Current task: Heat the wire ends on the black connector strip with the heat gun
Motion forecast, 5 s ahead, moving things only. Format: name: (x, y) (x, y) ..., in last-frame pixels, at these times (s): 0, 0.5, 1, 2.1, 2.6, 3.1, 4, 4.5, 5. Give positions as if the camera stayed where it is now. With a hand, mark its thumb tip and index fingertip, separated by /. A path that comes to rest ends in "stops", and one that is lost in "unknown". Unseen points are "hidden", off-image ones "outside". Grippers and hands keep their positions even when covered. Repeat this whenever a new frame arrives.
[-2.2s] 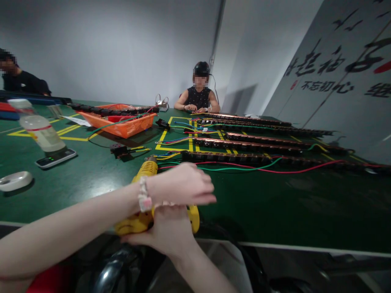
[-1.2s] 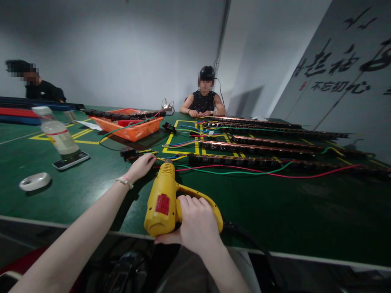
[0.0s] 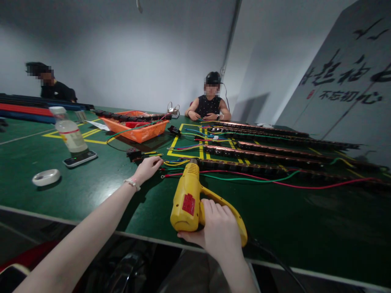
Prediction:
yellow heat gun: (190, 200) (189, 199) (158, 206) (190, 201) (195, 199) (172, 209) (178, 211) (178, 211) (161, 198)
left hand: (163, 161)/(162, 166) (162, 162)/(161, 166) (161, 159)/(161, 165) (161, 161)/(161, 165) (163, 160)/(158, 169) (165, 163)/(156, 170) (164, 165)/(164, 162) (165, 162)/(166, 161) (165, 156)/(166, 160)
right hand: (178, 232)/(201, 205) (177, 234)/(199, 210) (142, 252)/(171, 214) (192, 220)/(201, 207) (184, 231)/(205, 209) (157, 251)/(184, 218) (167, 259)/(190, 217) (166, 257)/(190, 213) (164, 215)/(175, 203)

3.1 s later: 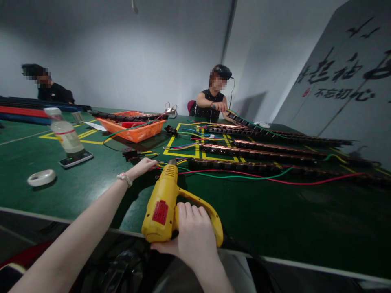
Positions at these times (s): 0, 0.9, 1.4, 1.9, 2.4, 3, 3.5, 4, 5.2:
yellow heat gun: (165, 206) (171, 208) (171, 208) (155, 196) (155, 195) (167, 197) (178, 198) (164, 198) (179, 198)
left hand: (160, 162)/(151, 169) (159, 164)/(159, 161) (160, 161)/(162, 161) (160, 155)/(162, 159) (161, 156)/(163, 155) (160, 155)/(161, 156) (159, 155)/(162, 157) stops
right hand: (150, 247)/(177, 215) (160, 254)/(183, 213) (158, 252)/(183, 209) (158, 212)/(169, 200) (149, 226)/(166, 192) (179, 218)/(191, 206) (192, 217)/(202, 208) (171, 217)/(188, 209) (188, 221)/(203, 211)

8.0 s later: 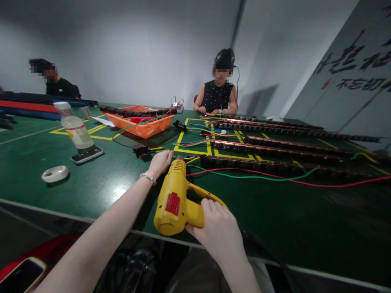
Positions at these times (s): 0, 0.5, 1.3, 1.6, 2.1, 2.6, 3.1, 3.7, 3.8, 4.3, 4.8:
yellow heat gun: (176, 199) (179, 199) (196, 200) (183, 200) (167, 200) (192, 198) (195, 198) (163, 199) (164, 198) (181, 199) (199, 198)
right hand: (190, 221)/(201, 213) (192, 220)/(206, 216) (207, 222)/(222, 219) (194, 223)/(209, 220) (176, 224)/(193, 216) (204, 217)/(219, 217) (205, 220)/(220, 218) (175, 222)/(189, 217) (176, 221)/(190, 216) (194, 218)/(208, 215) (211, 218)/(225, 218)

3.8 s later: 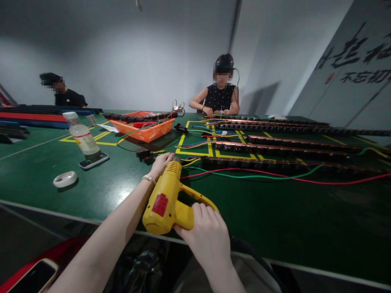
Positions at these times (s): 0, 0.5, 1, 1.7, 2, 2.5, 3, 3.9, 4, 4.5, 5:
yellow heat gun: (167, 199) (184, 200) (201, 199) (171, 201) (175, 200) (195, 200) (185, 201) (199, 201) (203, 200) (185, 200) (169, 204)
right hand: (179, 222)/(193, 217) (197, 218)/(210, 215) (213, 218)/(227, 218) (183, 223)/(198, 218) (185, 222)/(201, 215) (207, 217)/(221, 215) (197, 221)/(211, 216) (212, 219)/(226, 216) (215, 220)/(229, 216) (196, 222)/(211, 219) (180, 228)/(197, 218)

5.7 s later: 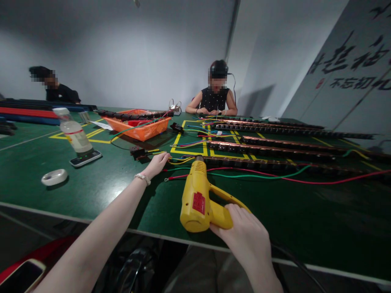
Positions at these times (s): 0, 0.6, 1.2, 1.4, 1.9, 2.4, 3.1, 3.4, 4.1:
yellow heat gun: (200, 199) (200, 198) (165, 193) (163, 192) (163, 194) (186, 197) (173, 197) (163, 196) (180, 198)
right hand: (210, 217)/(225, 216) (210, 219)/(225, 216) (174, 216)/(189, 209) (171, 215)/(186, 208) (171, 216)/(188, 208) (196, 214)/(211, 210) (185, 218)/(192, 201) (174, 219)/(183, 200) (190, 221)/(199, 201)

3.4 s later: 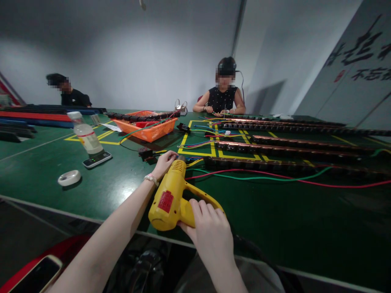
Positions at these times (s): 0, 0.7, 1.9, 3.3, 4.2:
yellow heat gun: (171, 198) (188, 200) (183, 197) (195, 199) (172, 201)
right hand: (182, 222)/(191, 202) (199, 224)/(209, 205) (171, 234)/(191, 184) (186, 232)/(205, 191) (161, 240)/(182, 193)

